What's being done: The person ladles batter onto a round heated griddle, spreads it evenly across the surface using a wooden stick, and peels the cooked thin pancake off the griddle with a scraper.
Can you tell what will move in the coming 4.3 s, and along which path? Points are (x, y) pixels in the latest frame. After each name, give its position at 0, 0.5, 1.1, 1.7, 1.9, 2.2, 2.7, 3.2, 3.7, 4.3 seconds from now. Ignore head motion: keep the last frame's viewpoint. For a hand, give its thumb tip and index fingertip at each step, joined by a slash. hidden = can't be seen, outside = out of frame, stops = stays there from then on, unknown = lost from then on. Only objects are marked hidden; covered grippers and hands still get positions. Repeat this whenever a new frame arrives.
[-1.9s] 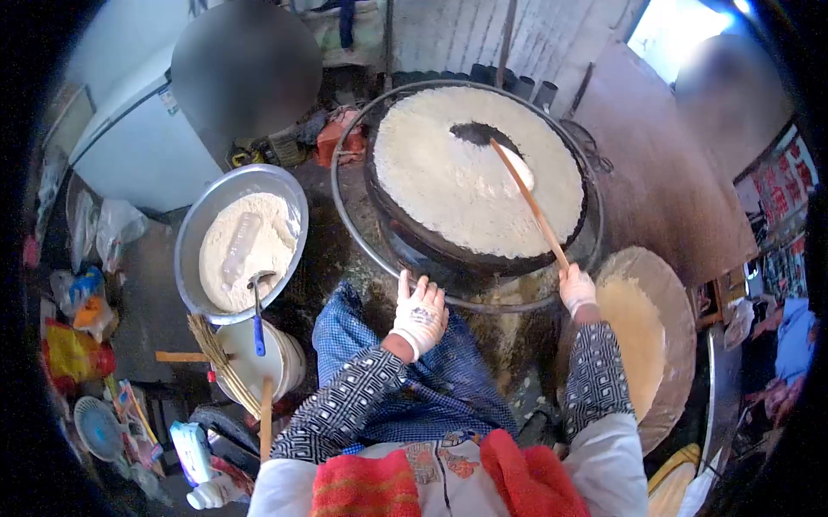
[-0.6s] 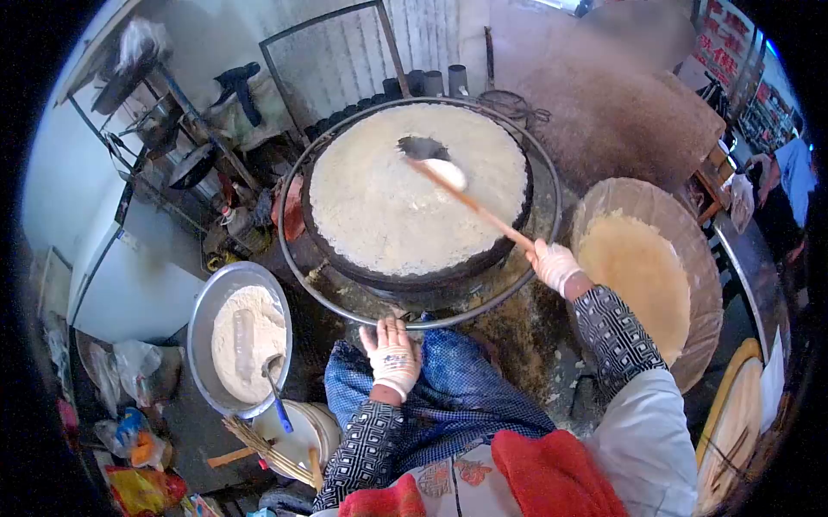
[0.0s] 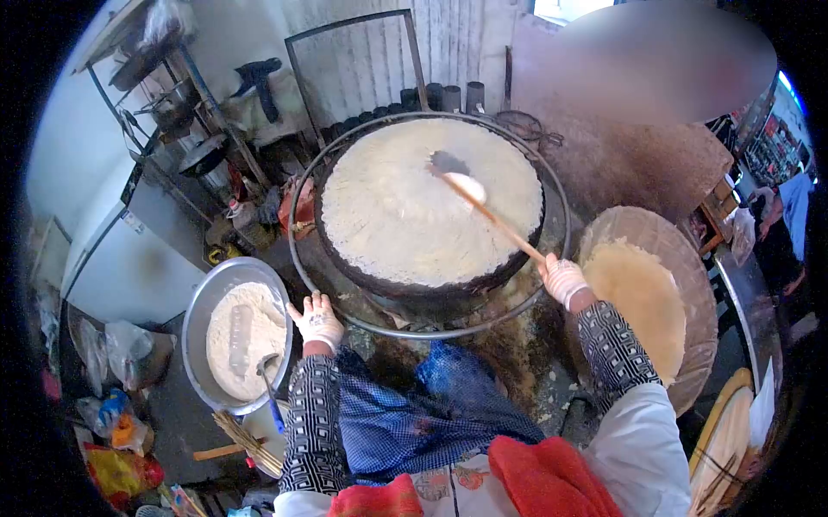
thin wooden spreading stick: (492, 217) (493, 216) (502, 229) (500, 245) (516, 225) (531, 235) (542, 272) (526, 260) (522, 266) (509, 263)
metal ladle with blue handle: (270, 390) (270, 390) (270, 390) (270, 390) (270, 390) (270, 390) (270, 390) (270, 390) (270, 390) (289, 400)
round rotating griddle with ring handle: (431, 207) (431, 208) (432, 209) (446, 215) (447, 215) (452, 215) (461, 219) (459, 214) stops
left hand: (330, 317)/(323, 296) (406, 346)/(393, 325) (330, 314)/(322, 296) (424, 347)/(418, 334) (395, 335)/(392, 330) (363, 315)/(360, 313) (351, 297)/(352, 296) (407, 332)/(400, 332) (381, 379)/(361, 359) (316, 433)/(295, 420)
right hand: (542, 270)/(551, 266) (541, 268)/(551, 267) (553, 281)/(559, 279) (561, 287)/(567, 290) (570, 276)/(578, 277) (591, 280)/(599, 277) (563, 334)/(560, 319) (544, 315)/(540, 302) (528, 306)/(527, 292) (511, 304)/(508, 292)

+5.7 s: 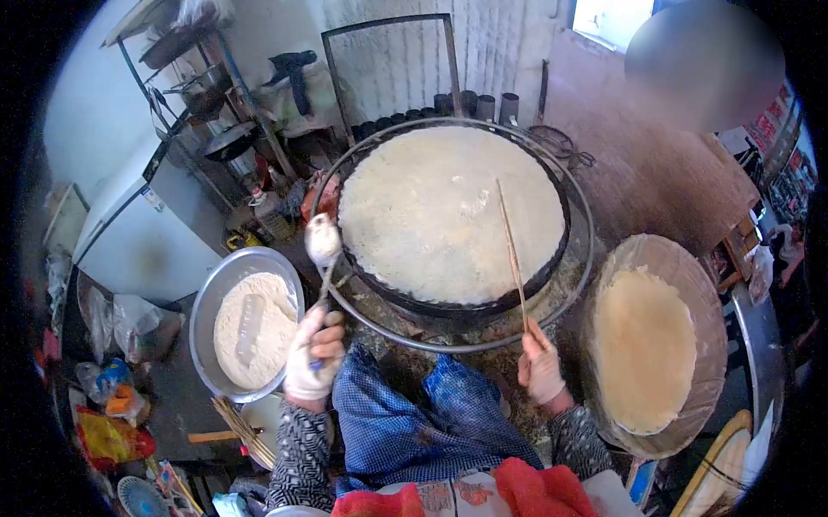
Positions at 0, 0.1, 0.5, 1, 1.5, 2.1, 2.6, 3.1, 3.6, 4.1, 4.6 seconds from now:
thin wooden spreading stick: (514, 265) (500, 275) (459, 258) (358, 309) (385, 366) (561, 350) (562, 350) (545, 353) (527, 293) (398, 306) (459, 283)
metal ladle with blue handle: (325, 278) (295, 299) (274, 369) hidden hidden hidden hidden hidden (264, 384) stops
round rotating griddle with ring handle: (452, 220) (452, 220) (452, 220) (452, 220) (452, 220) (452, 220) (452, 220) (452, 220) (452, 220) (433, 227) (432, 228)
left hand: (316, 314)/(322, 312) (287, 332)/(297, 332) (280, 380)/(281, 379) (378, 376)/(369, 378) (426, 418)/(421, 409) (567, 477)/(573, 459) (572, 462)/(572, 448) (558, 468)/(564, 449) (436, 435)/(441, 412) (414, 364)/(413, 358) (363, 354)/(354, 336)
right hand: (521, 340)/(521, 323) (526, 337)/(521, 323) (510, 318)/(508, 298) (406, 379)/(403, 354) (439, 458)/(446, 429) (559, 442)/(574, 420) (565, 450)/(570, 429) (536, 454)/(543, 431) (536, 389)/(543, 366) (436, 373)/(436, 349) (481, 353)/(484, 332)

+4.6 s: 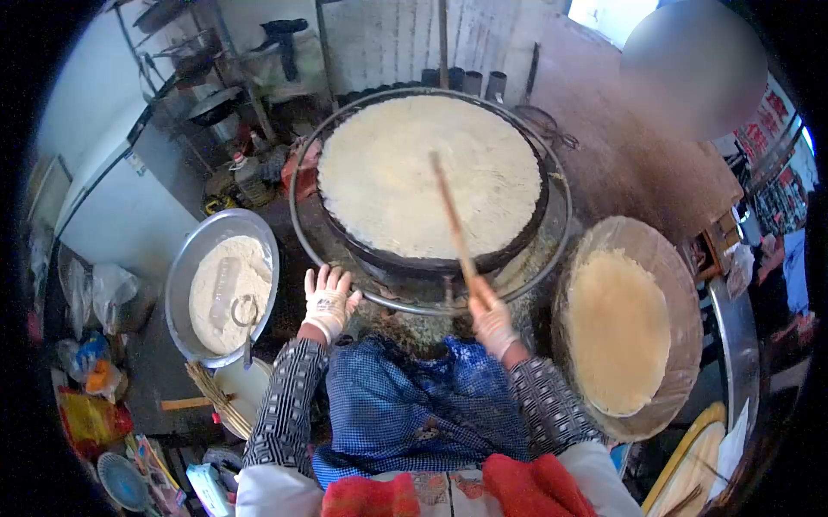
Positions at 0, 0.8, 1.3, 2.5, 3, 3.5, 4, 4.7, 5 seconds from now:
thin wooden spreading stick: (457, 230) (463, 208) (445, 209) (507, 214) (527, 152) (516, 254) (306, 400) (264, 451) hidden
broad wooden spreading stick: (270, 435) (270, 435) (270, 435) (270, 435) (270, 435) (270, 435) (270, 435) (270, 435) (427, 485)
round rotating griddle with ring handle: (431, 182) (429, 186) (431, 190) (434, 190) (433, 200) (433, 188) stops
left hand: (356, 293)/(349, 274) (313, 278)/(307, 246) (416, 323)/(410, 308) (390, 314)/(390, 299) (309, 259)/(312, 256) (337, 285)/(332, 283) (449, 430)/(438, 408) (419, 421)/(418, 417) (437, 413)/(435, 402)
right hand: (473, 301)/(477, 281) (472, 274)/(478, 254) (496, 273)/(488, 247) (546, 287)/(540, 262) (544, 194)/(544, 183) (519, 343)/(534, 312) (394, 462)/(388, 456) (261, 483)/(272, 489) outside

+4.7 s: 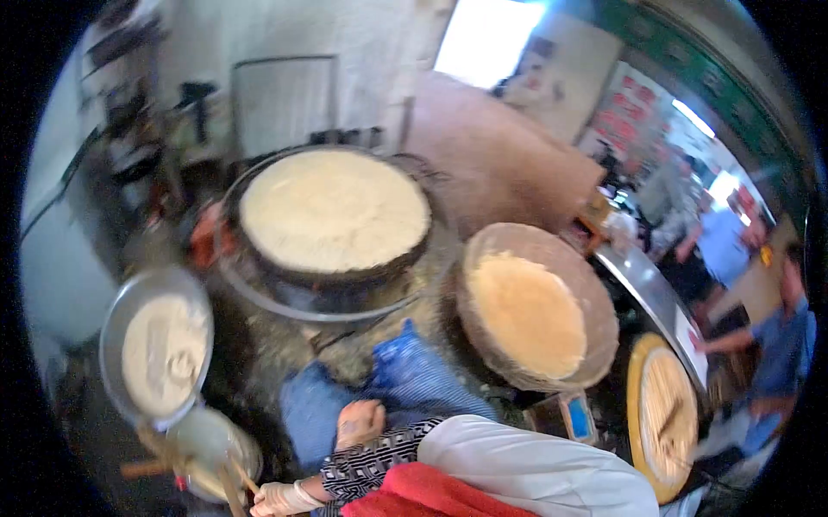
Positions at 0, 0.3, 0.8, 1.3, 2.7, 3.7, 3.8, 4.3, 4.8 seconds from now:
broad wooden spreading stick: (233, 496) (391, 436) (377, 268) (432, 323) (322, 291) (289, 323) (314, 315) (386, 307) (274, 320)
left hand: (380, 411)/(378, 409) (394, 392)/(388, 385) (399, 337)/(391, 304) (437, 290)/(434, 254) (322, 258)/(306, 234) (413, 349)/(397, 340) (409, 360)/(399, 335) (389, 278)/(386, 241) (280, 289)/(266, 254)
right hand: (253, 515)/outside (454, 440)/(467, 437) (480, 367)/(478, 359) (479, 368)/(478, 350) (386, 314)/(378, 306) (389, 353)/(385, 330) (423, 358)/(415, 340) (439, 338)/(428, 335) (362, 344)/(355, 329)

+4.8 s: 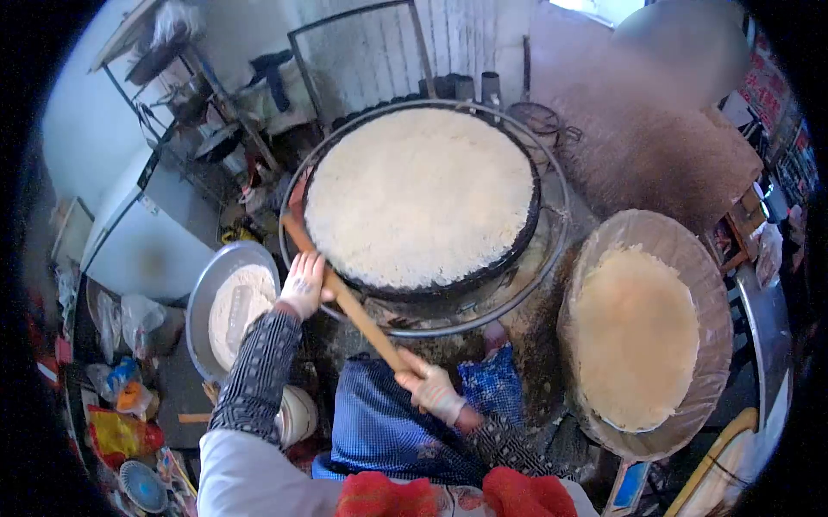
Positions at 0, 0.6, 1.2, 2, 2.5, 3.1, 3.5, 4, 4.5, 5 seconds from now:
broad wooden spreading stick: (349, 304) (523, 253) (374, 305) (400, 325) (335, 298) (385, 315) (510, 316) (369, 287) (506, 328) (389, 291)
left hand: (335, 293)/(321, 255) (504, 229)/(500, 196) (355, 289)/(340, 249) (389, 314)/(384, 274) (335, 317)/(328, 311) (400, 397)/(387, 365) (506, 295)/(507, 248) (356, 260)/(341, 226) (489, 314)/(497, 257) (369, 271)/(359, 232)
right hand: (399, 378)/(402, 354) (532, 319)/(530, 306) (411, 382)/(416, 360) (442, 430)/(449, 401) (390, 393)/(394, 366) (440, 435)/(450, 407) (500, 430)/(510, 409) (405, 354)/(409, 333) (477, 440)/(500, 421) (420, 374)/(425, 352)

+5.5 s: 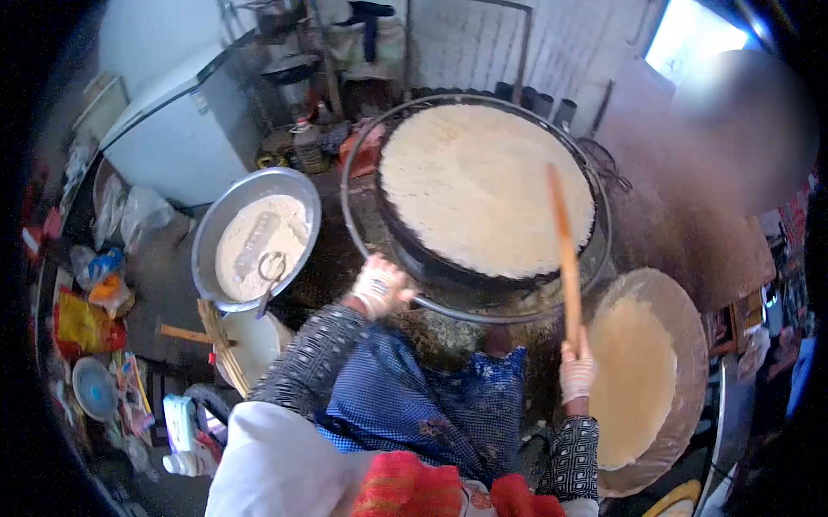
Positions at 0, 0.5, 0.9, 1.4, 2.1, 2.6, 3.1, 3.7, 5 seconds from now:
broad wooden spreading stick: (567, 256) (324, 374) (249, 406) stops
blue scraper: (581, 516) (581, 516) (581, 516) (581, 516) (581, 509) (570, 479) (467, 277) (461, 274) (450, 268)
round rotating griddle with ring handle: (485, 196) (481, 189) (481, 189) (481, 189) (481, 189) (481, 189) (481, 189) (467, 187) (466, 191)
left hand: (411, 295)/(394, 285) (457, 408)/(451, 395) (398, 405)/(393, 368) (400, 389)/(391, 355) (412, 391)/(399, 356) (405, 385)/(393, 351) (363, 348)/(354, 318) (336, 238)/(333, 235) (395, 386)/(391, 356)
right hand: (566, 345)/(579, 330) (409, 434)/(402, 408) (297, 471)/(291, 414) (554, 498)/(578, 498) outside (554, 492)/(554, 487) (480, 290)/(476, 274) (475, 278)/(473, 268) (473, 262)/(473, 260)

